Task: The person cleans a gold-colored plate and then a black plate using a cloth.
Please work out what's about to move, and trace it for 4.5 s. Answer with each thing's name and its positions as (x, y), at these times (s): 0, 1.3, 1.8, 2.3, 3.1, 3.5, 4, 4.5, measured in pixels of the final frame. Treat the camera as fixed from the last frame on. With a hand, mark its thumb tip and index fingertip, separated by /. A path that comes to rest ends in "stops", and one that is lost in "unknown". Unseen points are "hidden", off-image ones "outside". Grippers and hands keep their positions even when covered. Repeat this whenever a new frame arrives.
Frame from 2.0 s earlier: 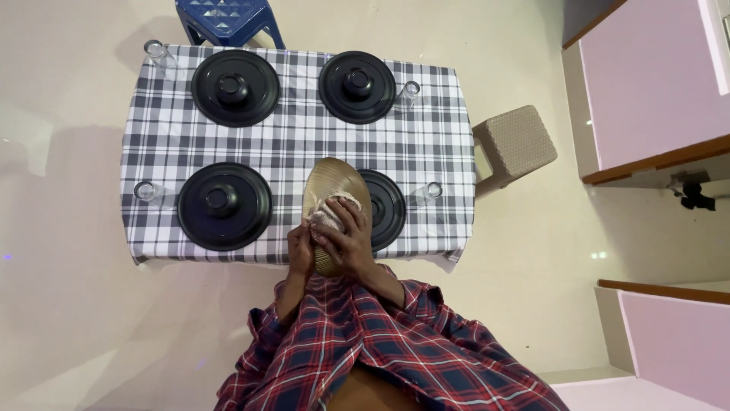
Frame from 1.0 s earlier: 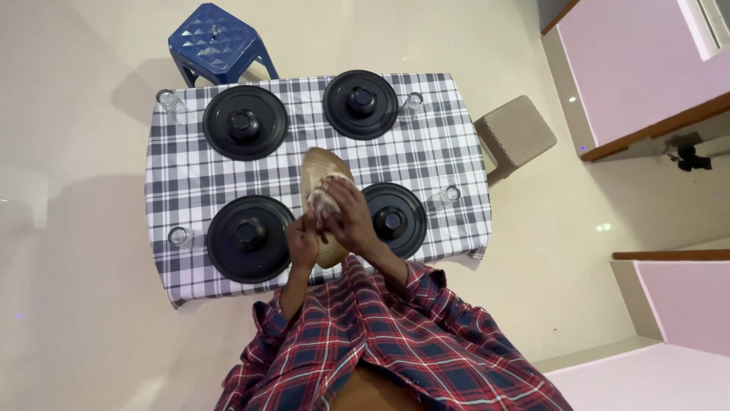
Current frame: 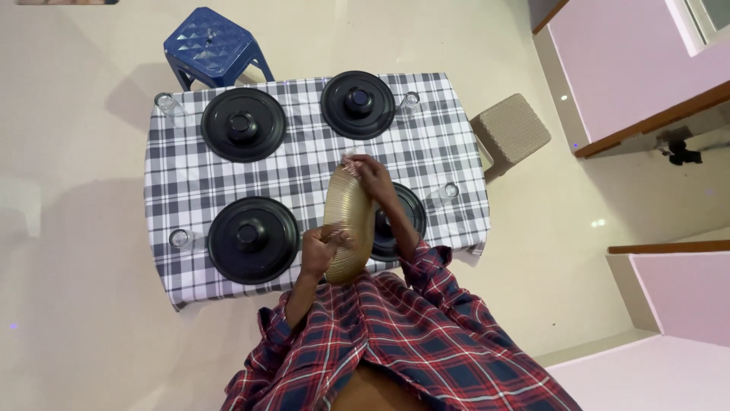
gold-colored translucent bowl plate: (349, 223) (348, 215) (341, 194) (352, 212) (361, 203) (354, 219) (347, 216) (357, 220)
patterned cleaning cloth: (352, 167) hidden (367, 195) (403, 212) (428, 222) (425, 213) (414, 210) (352, 233)
left hand: (347, 234)/(345, 226) (319, 237)/(327, 224) (337, 221)/(339, 212) (367, 270)/(365, 260) (323, 225)/(305, 204) (319, 255)/(308, 224) (313, 243)/(302, 222) (322, 245)/(313, 224)
right hand: (356, 166)/(349, 162) (390, 193)/(377, 192) (358, 219)/(353, 205) (403, 200)/(397, 191) (415, 227)/(422, 207) (408, 217)/(417, 201) (393, 229)/(417, 199) (338, 263)/(330, 238)

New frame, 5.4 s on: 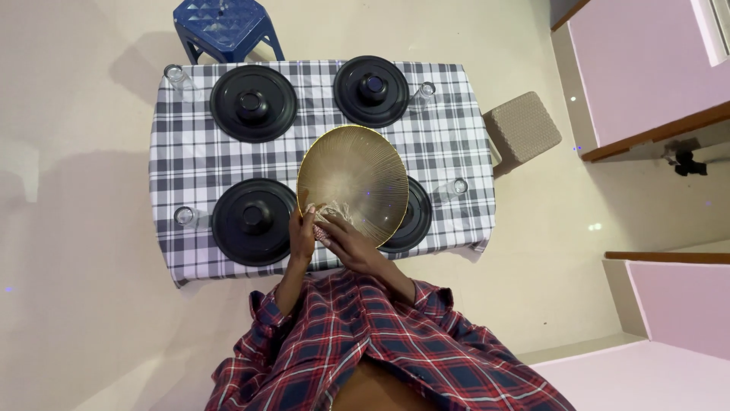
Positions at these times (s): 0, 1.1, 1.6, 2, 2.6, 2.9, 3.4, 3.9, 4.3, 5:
gold-colored translucent bowl plate: (354, 190) (332, 215) (337, 230) (343, 240) (340, 242) (338, 236) (333, 228) (335, 227) (341, 218) (344, 204)
patterned cleaning cloth: (328, 219) (362, 234) (377, 247) (367, 246) (362, 247) (385, 254) (355, 245) (370, 251) (352, 242) (365, 242)
left hand: (311, 208)/(307, 190) (336, 225)/(335, 214) (302, 203)/(297, 223) (334, 214)/(323, 229) (329, 208)/(319, 222) (283, 193)/(285, 218) (344, 228)/(330, 236) (306, 209)/(297, 221) (340, 224)/(325, 235) (311, 203)/(290, 185)
right hand: (325, 244)/(319, 223) (357, 255)/(346, 236) (376, 268)/(363, 248) (358, 272)/(355, 255) (352, 271)/(350, 253) (379, 277)/(368, 261) (343, 267)/(350, 254) (364, 269)/(356, 253) (347, 258)/(345, 246) (359, 250)/(354, 238)

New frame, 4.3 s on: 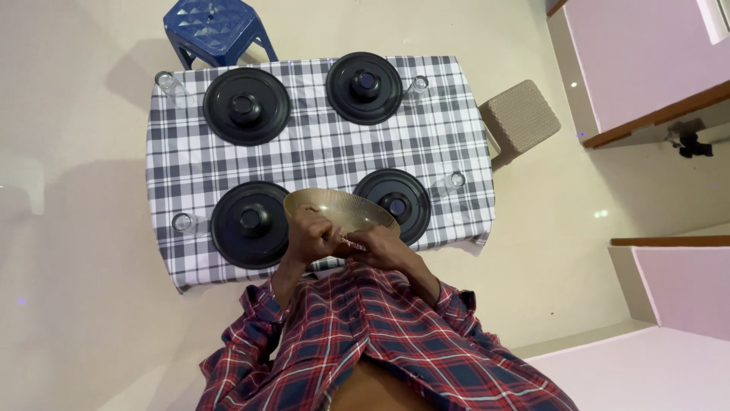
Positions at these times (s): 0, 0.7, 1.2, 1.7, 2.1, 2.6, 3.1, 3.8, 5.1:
gold-colored translucent bowl plate: (341, 219) (344, 206) (342, 205) (345, 206) (366, 217) (331, 199) (336, 206) (336, 212) (324, 134)
patterned cleaning cloth: (354, 243) (366, 242) (361, 225) (328, 224) (337, 213) (313, 243) (350, 261) (402, 244) (370, 173)
left hand: (340, 226)/(326, 238) (311, 206)/(290, 188) (299, 217)/(299, 201) (296, 222)/(302, 201) (322, 226)/(316, 195) (286, 223)/(291, 199) (284, 219)/(301, 205) (285, 237)/(301, 214) (302, 157)/(279, 142)
right hand: (349, 259)/(347, 247) (361, 251)/(355, 239) (366, 226)/(364, 207) (342, 247)/(330, 229) (333, 238)/(317, 215) (326, 256)/(309, 238) (366, 277)/(346, 252) (391, 241)/(393, 238) (359, 160)/(361, 159)

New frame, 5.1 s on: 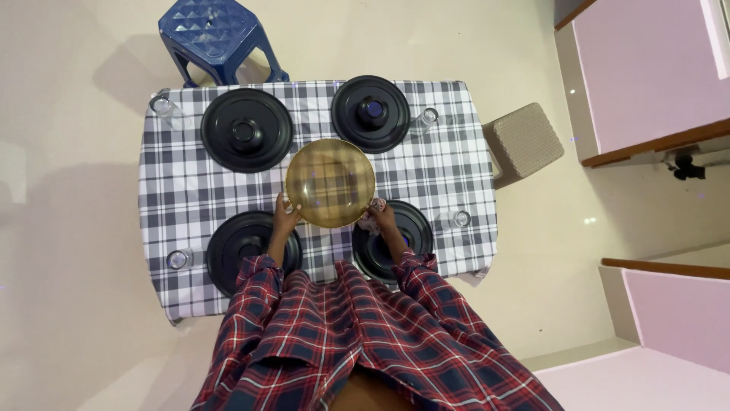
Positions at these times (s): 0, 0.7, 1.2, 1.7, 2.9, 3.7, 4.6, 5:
gold-colored translucent bowl plate: (330, 183) (359, 172) stops
patterned cleaning cloth: (373, 213) (357, 237) (355, 263) (338, 287) (333, 296) (318, 303) (341, 249) (345, 235)
small black bowl: (259, 292) (259, 292) (259, 292) (259, 292) (259, 292) (259, 292) (301, 258) (318, 251)
left hand: (305, 196)/(280, 178) (324, 221)/(303, 209) (317, 272)/(316, 266) (296, 297)/(297, 291) (279, 308)/(278, 301) (282, 296)/(282, 289) (316, 257)/(303, 225) (313, 242)/(287, 215)
right hand: (362, 200)/(364, 198) (351, 231)/(357, 215) (356, 254)/(355, 245) (337, 276)/(335, 268) (334, 289)/(333, 281) (320, 300)/(325, 291) (340, 247)/(346, 232) (346, 232)/(352, 221)

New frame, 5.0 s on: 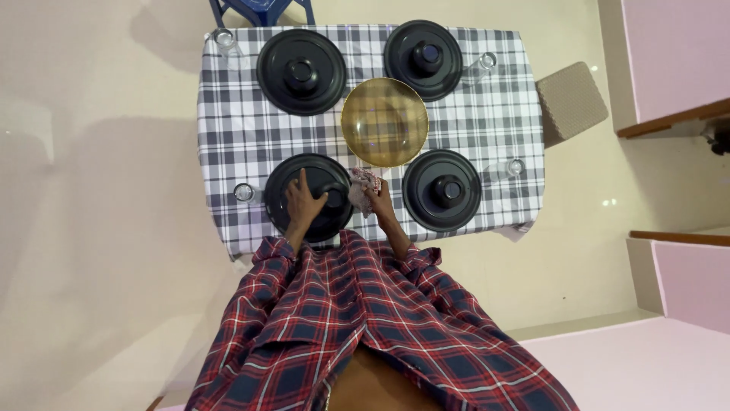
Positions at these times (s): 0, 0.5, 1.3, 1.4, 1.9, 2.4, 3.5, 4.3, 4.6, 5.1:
patterned cleaning cloth: (363, 188) (348, 183) (335, 189) (337, 190) (373, 175) (372, 204) (362, 216) (369, 219) stops
small black bowl: (330, 195) (319, 195) (300, 183) (303, 184) (330, 186) (359, 213) (367, 227) (378, 225) stops
left hand: (328, 194)/(303, 164) (335, 201)/(329, 175) (322, 194)/(299, 162) (321, 199)/(301, 164) (332, 181)/(318, 166) (354, 205)/(344, 181) (356, 219)/(346, 190) (354, 209)/(360, 191) (364, 217)/(362, 201) (355, 201)/(364, 197)
right hand: (363, 185)/(371, 175) (349, 176)/(351, 167) (335, 185)/(335, 175) (339, 187)/(338, 179) (372, 184)/(381, 169) (355, 211)/(355, 195) (342, 242)/(341, 207) (350, 244)/(353, 207) (354, 236)/(353, 208) (354, 237)/(353, 215)

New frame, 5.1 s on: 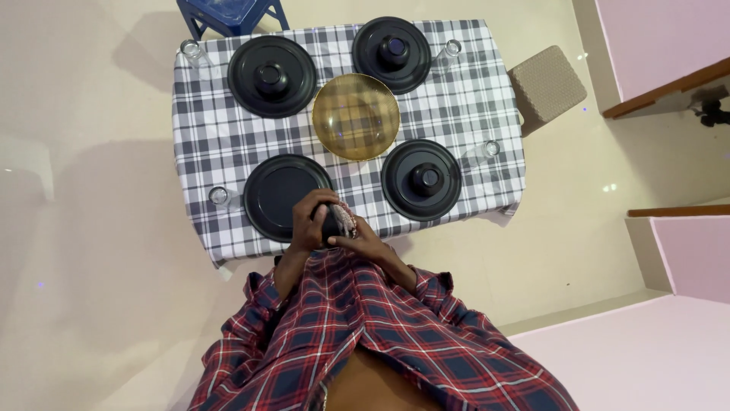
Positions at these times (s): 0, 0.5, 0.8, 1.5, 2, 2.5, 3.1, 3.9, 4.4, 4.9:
left hand: (322, 205)/(333, 201) (316, 197)/(331, 194) (325, 222)/(330, 208) (299, 200)/(328, 201) (315, 221)/(328, 206) (322, 224)/(330, 212) (301, 195)/(328, 201) (322, 216)/(333, 211) (314, 216)/(326, 204) (306, 213)/(318, 199)

